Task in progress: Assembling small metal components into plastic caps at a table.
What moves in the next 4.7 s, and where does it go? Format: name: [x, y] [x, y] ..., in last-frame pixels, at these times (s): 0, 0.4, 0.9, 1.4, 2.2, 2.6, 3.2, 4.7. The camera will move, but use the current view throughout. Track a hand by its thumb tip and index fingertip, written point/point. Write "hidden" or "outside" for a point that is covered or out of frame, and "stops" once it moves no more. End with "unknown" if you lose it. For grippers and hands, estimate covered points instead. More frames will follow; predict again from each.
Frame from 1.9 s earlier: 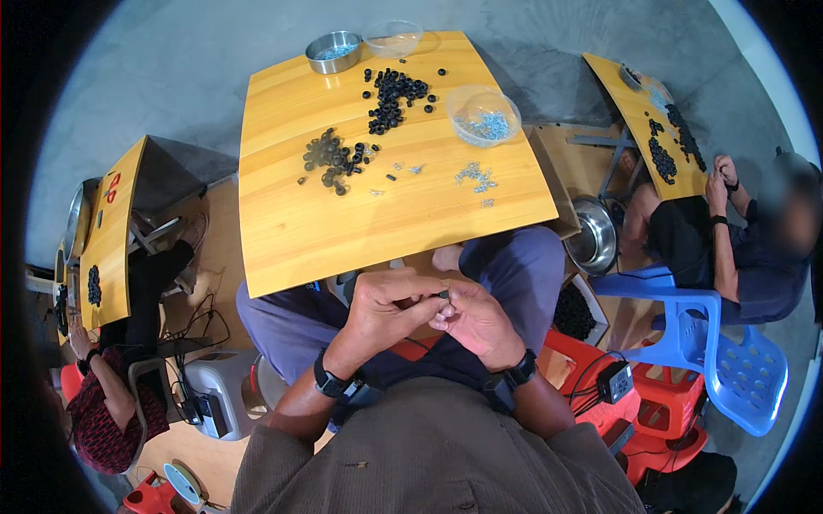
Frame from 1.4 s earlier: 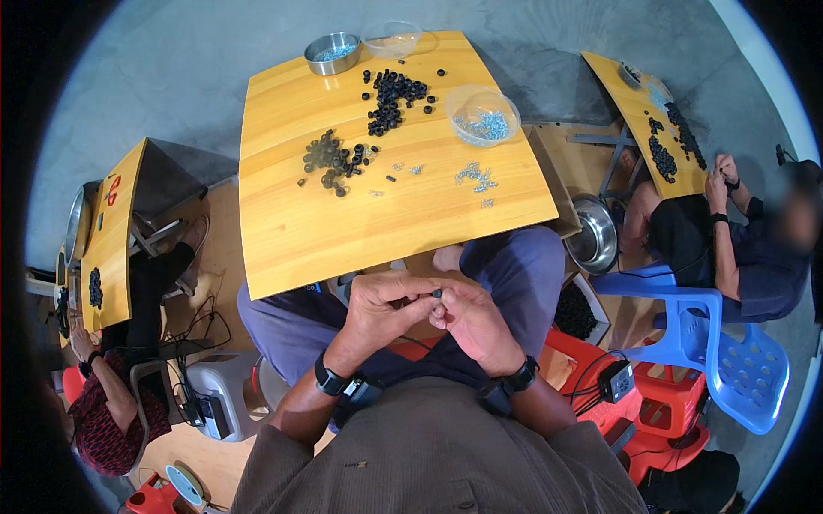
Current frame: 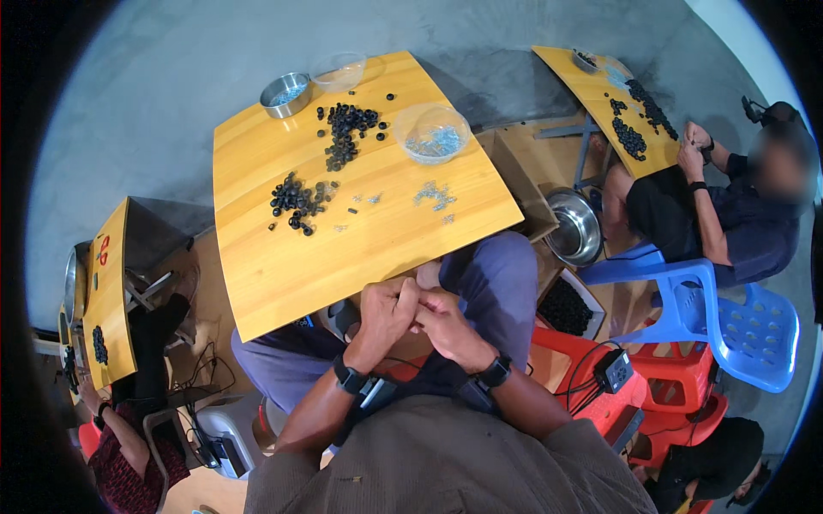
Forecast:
black plastic cap: hidden hidden [410, 292] [416, 314] [420, 325] [410, 319] hidden hidden
left hand: [411, 283]/[418, 301] [429, 292]/[426, 305] [431, 295]/[429, 294] [422, 329]/[421, 306] [421, 338]/[424, 321] [419, 328]/[417, 309] [430, 315]/[429, 316] [296, 232]/[289, 221]
right hand: [405, 306]/[398, 314] [414, 318]/[409, 325] [423, 298]/[415, 302] [430, 306]/[406, 315] [428, 321]/[405, 326] [416, 318]/[404, 326] [415, 325]/[414, 342] [490, 240]/[484, 230]

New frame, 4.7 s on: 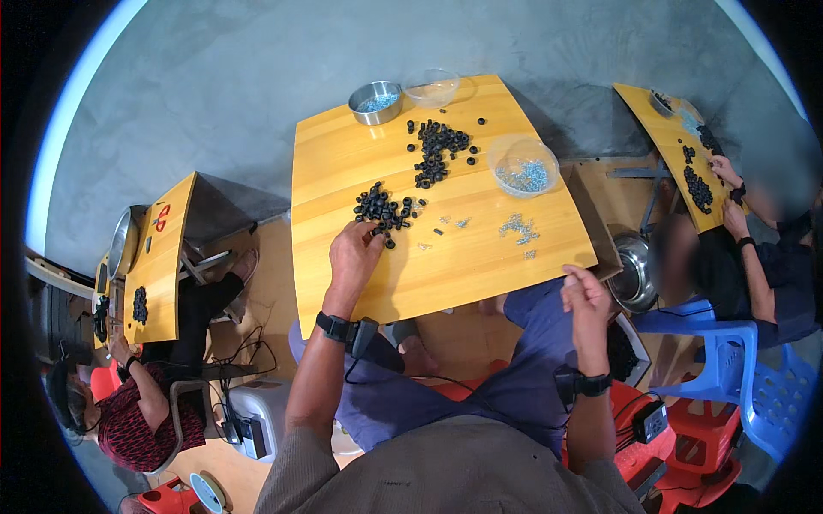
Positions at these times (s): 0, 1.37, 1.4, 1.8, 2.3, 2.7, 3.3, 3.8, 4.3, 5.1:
black plastic cap: [375, 231] [464, 328] [470, 327] [585, 294] [585, 303] [554, 300] [487, 322] [487, 328] [517, 328] [504, 321]
small metal component: hidden hidden hidden hidden hidden [422, 229] [481, 317] [485, 327] [517, 328] [504, 321]
left hand: [378, 242]/[372, 229] [457, 343]/[456, 326] [459, 343]/[458, 325] [405, 224]/[404, 223] [419, 211]/[419, 211] [409, 226]/[415, 220] [478, 325]/[481, 316] [478, 335]/[483, 325] [557, 495]/[583, 483] [353, 248]/[346, 239]
right hand: [566, 281]/[562, 271] [472, 328]/[463, 334] [478, 327]/[468, 333] [593, 297]/[580, 305] [592, 304]/[579, 312] [562, 300]/[549, 313] [497, 322]/[484, 329] [498, 327]/[484, 331] [529, 331]/[513, 338] [513, 323]/[501, 331]

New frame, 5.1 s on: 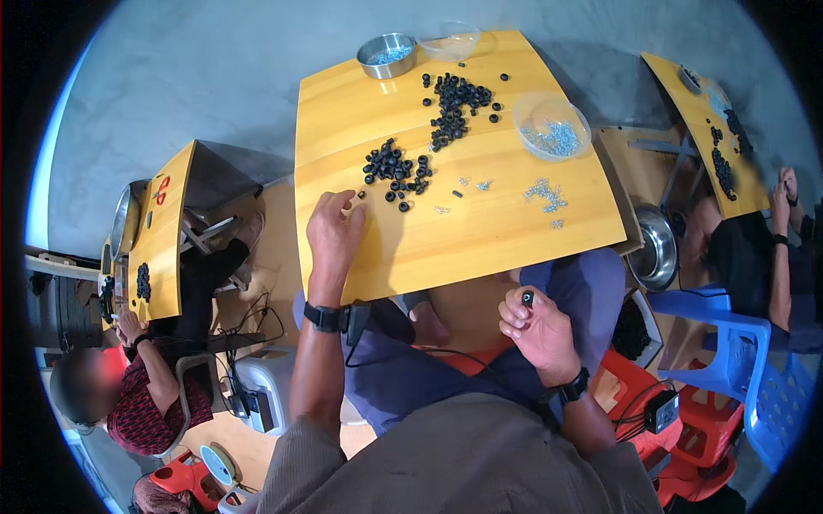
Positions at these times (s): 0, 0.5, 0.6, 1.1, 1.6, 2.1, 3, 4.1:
black plastic cap: [527, 298] [492, 294] [478, 299] [486, 306] [490, 316] [490, 321] hidden hidden
small black plastic insert: [361, 194] hidden hidden hidden [479, 320] [488, 327] hidden hidden
small metal component: [527, 298] [492, 294] [478, 299] [486, 306] [490, 316] hidden hidden hidden
left hand: [360, 211]/[352, 201] [421, 264]/[423, 258] [447, 302]/[452, 290] [464, 319]/[471, 305] [471, 327]/[474, 311] [484, 331]/[483, 317] [477, 332]/[481, 318] [478, 337]/[479, 324]
right hand: [538, 301]/[524, 309] [504, 295]/[484, 297] [492, 302]/[472, 301] [498, 309]/[479, 305] [503, 316]/[480, 314] [500, 317]/[478, 319] [486, 321]/[469, 326] [484, 328]/[467, 336]

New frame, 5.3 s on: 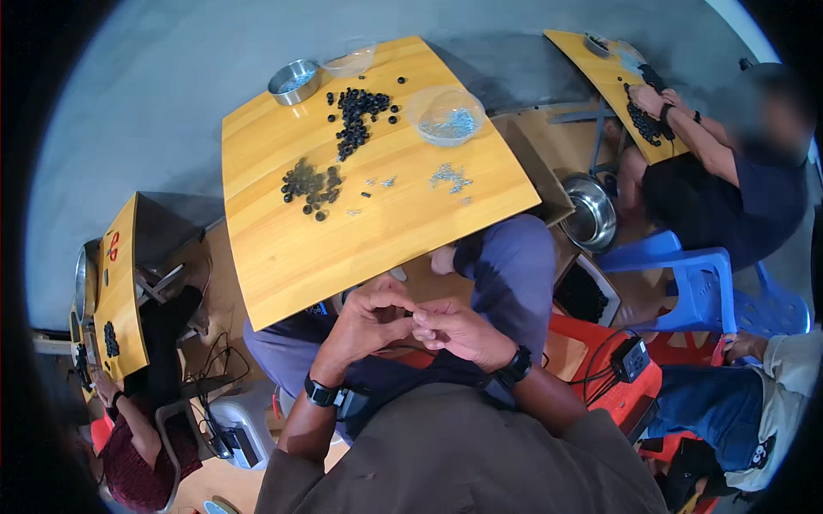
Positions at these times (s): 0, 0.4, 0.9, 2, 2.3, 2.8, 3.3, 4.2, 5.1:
black plastic cap: hidden hidden hidden [309, 211] [322, 227] [398, 300] [415, 294] [513, 232] [509, 234]
left hand: [413, 326]/[416, 314] [410, 306]/[408, 315] [417, 298]/[419, 318] [306, 223]/[300, 208] [324, 242]/[321, 234] [401, 313]/[398, 294] [415, 311]/[414, 287] [338, 218]/[331, 216] [333, 176]/[331, 173]
right hand: [418, 313]/[418, 329] [396, 327]/[393, 333] [408, 328]/[411, 333] [536, 164]/[532, 167] [456, 234]/[443, 235] [410, 295]/[390, 310] [423, 287]/[407, 297] [524, 229]/[506, 242] [522, 232]/[501, 243]

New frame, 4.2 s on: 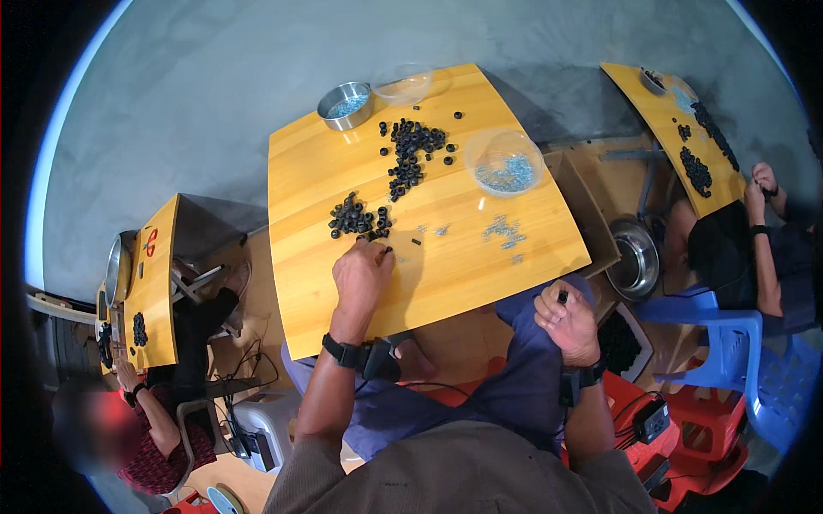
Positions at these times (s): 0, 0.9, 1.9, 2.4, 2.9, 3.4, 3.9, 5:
black plastic cap: [562, 297] [558, 300] [555, 299] [555, 298] [556, 298] [556, 299] [552, 299] [544, 298]
left hand: [385, 258]/[379, 255] [383, 214]/[381, 210] [438, 227]/[435, 223] [480, 238]/[476, 229] [451, 223]/[451, 214] [496, 266]/[497, 258] [486, 265]/[483, 259] [475, 265]/[467, 257]

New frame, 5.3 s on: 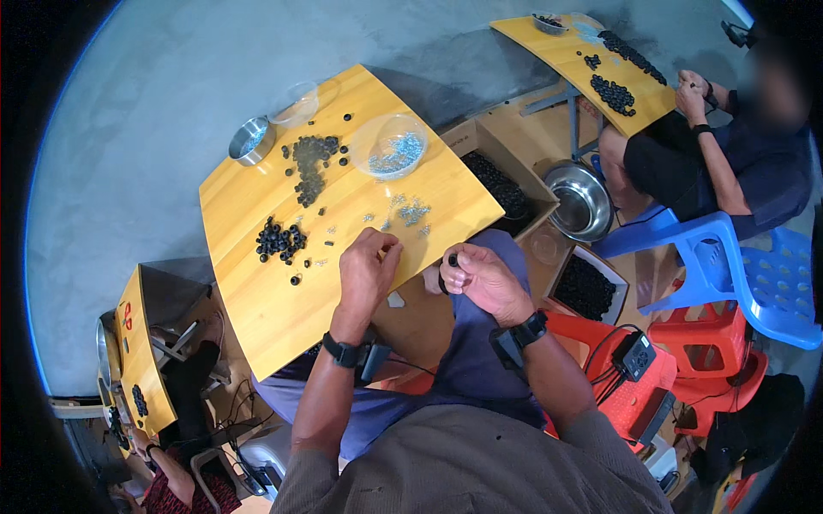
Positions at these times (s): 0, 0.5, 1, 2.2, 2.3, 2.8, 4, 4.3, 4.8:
black plastic cap: [454, 260] hidden hidden [394, 345] [395, 353] [401, 359] [399, 367] hidden hidden
small black plastic insert: [307, 262] [307, 262] [307, 262] [379, 353] [379, 363] [382, 375] hidden hidden hidden
small metal component: [385, 252] hidden hidden [394, 345] [395, 353] [401, 359] hidden hidden hidden
left hand: [395, 248]/[390, 245] [421, 309]/[420, 302] [401, 317]/[405, 316] [384, 359]/[379, 352] [385, 366]/[380, 361] [386, 379]/[384, 372] [398, 380]/[388, 373] [405, 379]/[396, 371] [409, 357]/[410, 355]
right hand: [463, 257]/[449, 265] [428, 292]/[420, 300] [416, 318]/[405, 331] [405, 339]/[389, 346] [406, 349]/[390, 357] [411, 353]/[395, 362] [412, 361]/[395, 364] [412, 362]/[397, 360] [409, 366]/[398, 369]

